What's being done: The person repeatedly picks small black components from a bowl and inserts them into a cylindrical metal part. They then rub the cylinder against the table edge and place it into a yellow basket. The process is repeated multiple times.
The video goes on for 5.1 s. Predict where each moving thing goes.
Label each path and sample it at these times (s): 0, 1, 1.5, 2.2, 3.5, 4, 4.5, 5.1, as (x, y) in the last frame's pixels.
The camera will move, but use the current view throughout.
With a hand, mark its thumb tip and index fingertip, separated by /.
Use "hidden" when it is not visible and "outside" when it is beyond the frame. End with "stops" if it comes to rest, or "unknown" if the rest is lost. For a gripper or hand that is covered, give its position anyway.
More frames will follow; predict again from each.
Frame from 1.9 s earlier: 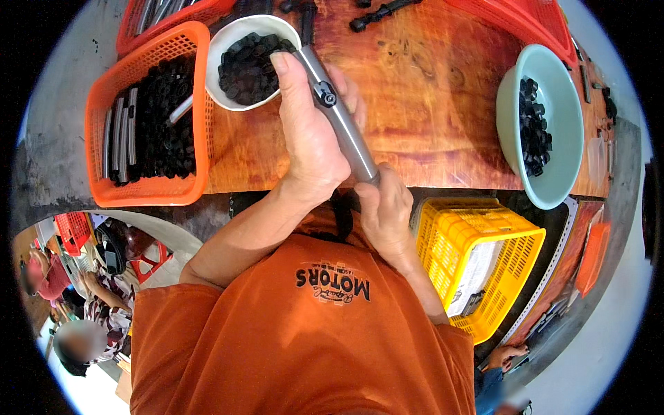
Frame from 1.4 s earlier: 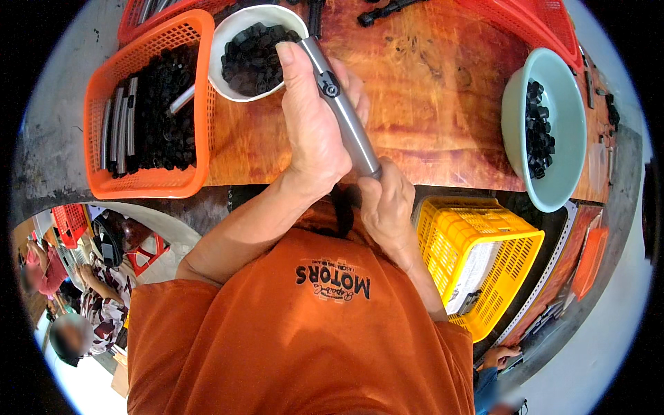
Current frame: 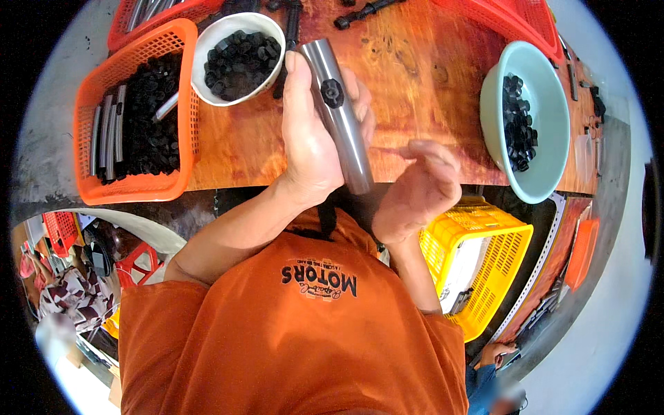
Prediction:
steel tube with black insert: (338, 117) (296, 142) (288, 165) (278, 156) (309, 157) (307, 159) (300, 161) (296, 162)
small black oval button: hidden hidden hidden (240, 47) (315, 133) (321, 137) (314, 137) (309, 135)
left hand: (281, 57)/(350, 93) (269, 88)/(305, 107) (272, 115)/(300, 139) (256, 109)/(289, 129) (285, 109)/(313, 125) (299, 116)/(317, 122) (292, 112)/(309, 131) (285, 110)/(304, 125)
right hand: (426, 195)/(432, 162) (557, 118)/(550, 115) (253, 52)/(241, 44) (249, 54)/(242, 39) (326, 143)/(325, 126) (327, 151)/(330, 131) (323, 163)/(324, 132) (314, 171)/(318, 132)

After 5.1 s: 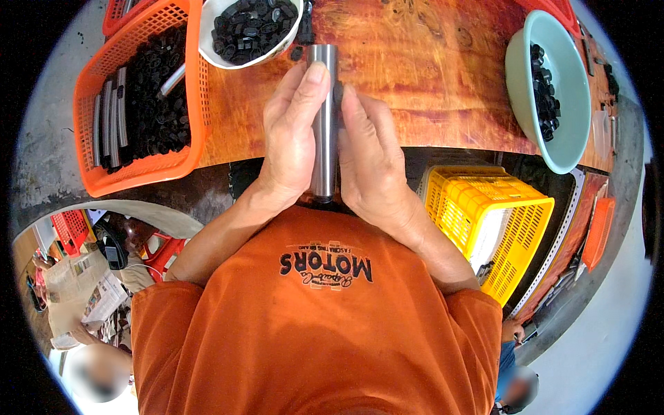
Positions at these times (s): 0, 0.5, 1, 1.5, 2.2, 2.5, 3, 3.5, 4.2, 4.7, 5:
steel tube with black insert: (325, 122) (323, 126) (330, 125) (320, 125) (326, 121) (370, 128) (403, 144) (405, 145) (415, 152) stops
small black oval button: (338, 93) (345, 98) (345, 100) (334, 97) (338, 93) (384, 102) hidden hidden hidden hidden hidden
left hand: (311, 66)/(333, 82) (329, 61)/(346, 78) (315, 77)/(342, 76) (299, 74)/(337, 79) (318, 68)/(339, 78) (384, 82)/(379, 93) (416, 118)/(398, 112) (415, 120)/(391, 102) (435, 81)/(436, 53) (413, 78)/(427, 50) (413, 83)/(430, 52)
right hand: (344, 133)/(349, 89) (357, 136)/(353, 99) (350, 118)/(353, 94) (340, 133)/(341, 100) (321, 146)/(341, 92) (367, 147)/(384, 104) (401, 160)/(394, 137) (405, 159)/(404, 165) (404, 154)/(398, 166) (401, 158)/(398, 172) (397, 159)/(398, 171)

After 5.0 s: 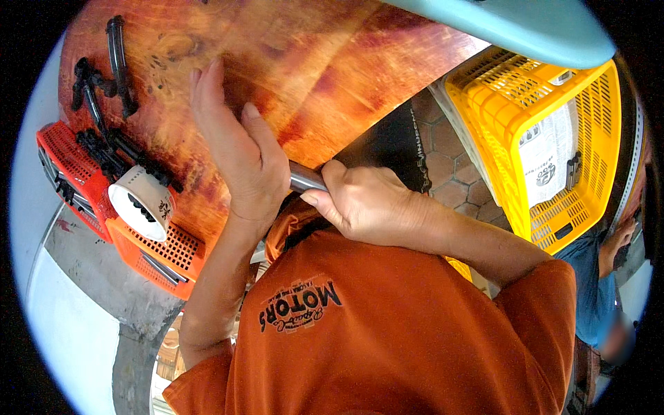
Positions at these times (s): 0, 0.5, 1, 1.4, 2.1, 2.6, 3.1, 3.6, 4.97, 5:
steel tube with black insert: (314, 182) (316, 181) (315, 188) (252, 181) (218, 203) (232, 199) (224, 215) (218, 241) (217, 264) (217, 262)
small black oval button: hidden hidden (285, 163) (225, 164) (205, 187) (232, 191) (229, 212) (239, 232) (230, 264) (230, 262)
round black end cap: hidden hidden hidden hidden hidden hidden (180, 189) (192, 226) (219, 263) (220, 257)
left hand: (251, 110)/(218, 69) (258, 98)/(223, 47) (234, 118)/(188, 77) (234, 194)/(237, 171) (206, 192)/(229, 190) (238, 202)/(249, 197) (235, 227)/(242, 215) (250, 243)/(238, 233) (238, 275)/(210, 226) (233, 279)/(209, 224)
right hand: (309, 198)/(339, 186) (305, 193)/(331, 191) (311, 207)/(340, 194) (301, 197)/(273, 158) unknown

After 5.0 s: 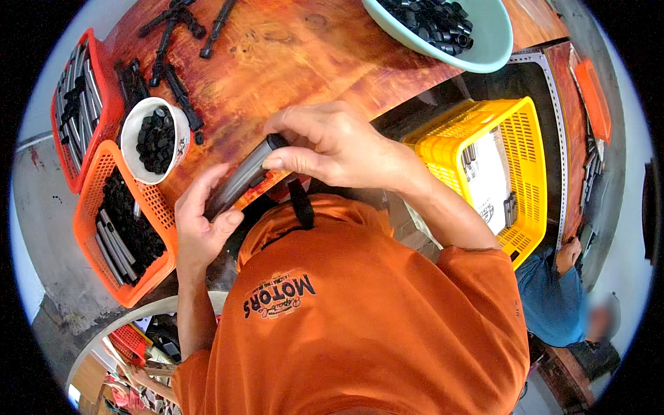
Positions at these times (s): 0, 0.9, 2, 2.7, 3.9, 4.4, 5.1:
steel tube with black insert: (242, 178) (253, 197) (273, 192) (278, 190) (283, 193) (279, 195) (285, 198)
small black oval button: (256, 181) (267, 193) (294, 190) (298, 183) (303, 190) (292, 197) (285, 188)
round black end cap: (276, 142) (300, 163) (328, 162) hidden hidden (315, 151) (320, 145)
left hand: (244, 210)/(226, 169) (220, 188)/(242, 202) (261, 212)/(270, 180) (281, 214)/(298, 172) (294, 210)/(287, 165) (291, 207)/(278, 206) (283, 214)/(310, 197)
right hand: (274, 167)/(278, 144) (308, 186)/(287, 148) (328, 182)/(314, 152) (319, 194)/(228, 107) (274, 115)/(254, 87) (340, 36)/(239, 71) (332, 129)/(215, 100)

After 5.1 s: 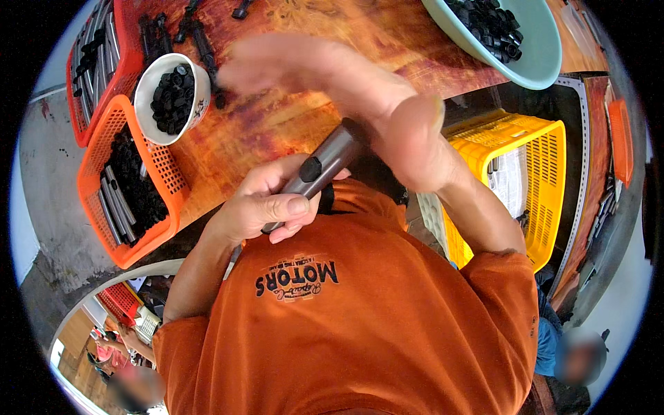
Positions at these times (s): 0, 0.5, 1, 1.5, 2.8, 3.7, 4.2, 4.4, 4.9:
steel tube with black insert: (308, 181) (305, 193) (300, 183) (298, 131) (350, 123) (489, 143) (493, 171) (474, 167) hidden
small black oval button: (310, 169) (320, 189) (311, 159) (304, 136) (350, 133) hidden hidden hidden hidden
round black end cap: (356, 130) (344, 113) (332, 97) (321, 83) (355, 83) (509, 123) hidden hidden hidden
left hand: (305, 198)/(334, 183) (322, 202)/(325, 165) (294, 190)/(298, 153) (317, 143)/(297, 120) (363, 169)/(357, 124) (385, 168)/(380, 104) (352, 156)/(357, 119) (347, 158)/(351, 123) (336, 166)/(338, 134)
right hand: (403, 122)/(249, 60) (298, 260)/(231, 123) (302, 159)/(282, 62) (302, 153)/(325, 94) (335, 151)/(354, 130) (464, 161)/(487, 153) (488, 172)/(495, 176) (469, 168)/(476, 170) (471, 158)/(474, 162)

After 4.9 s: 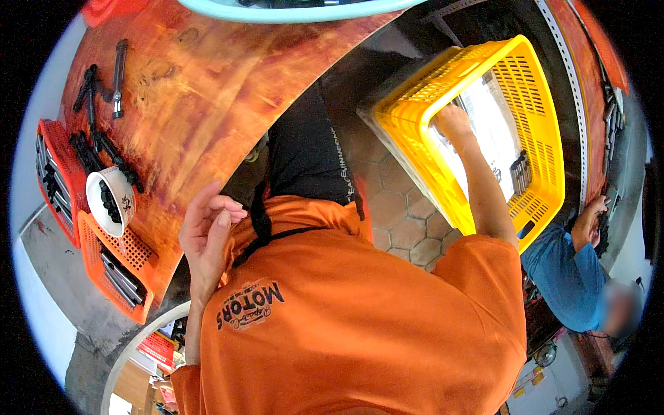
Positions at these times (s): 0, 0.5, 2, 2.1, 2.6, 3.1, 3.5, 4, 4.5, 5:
hollow steel tube: (122, 272) (122, 272) (118, 289) (116, 296) (116, 206) (121, 215) (118, 224) (121, 231) (130, 227) (130, 225)
black plastic inner rod: (119, 78) (119, 78) (124, 77) (136, 73) (143, 183) (134, 214) (140, 233) (133, 233) (141, 221) (144, 219)
left hand: (225, 213)/(219, 182) (192, 232)/(179, 209) (102, 280)/(103, 277) (98, 287)/(101, 280) (85, 197)/(97, 179) (111, 210)/(108, 189) (107, 231)/(111, 198) (111, 238)/(111, 207) (118, 226)/(114, 203) (121, 223)/(114, 202)
right hand: (433, 114)/(440, 117) (452, 114)/(452, 115) (136, 57)/(121, 56) (154, 56)/(145, 49) (161, 201)/(168, 191) (139, 214)/(159, 213) (136, 215)/(154, 231) (140, 226)/(159, 235) (150, 216)/(165, 222) (154, 217)/(171, 220)

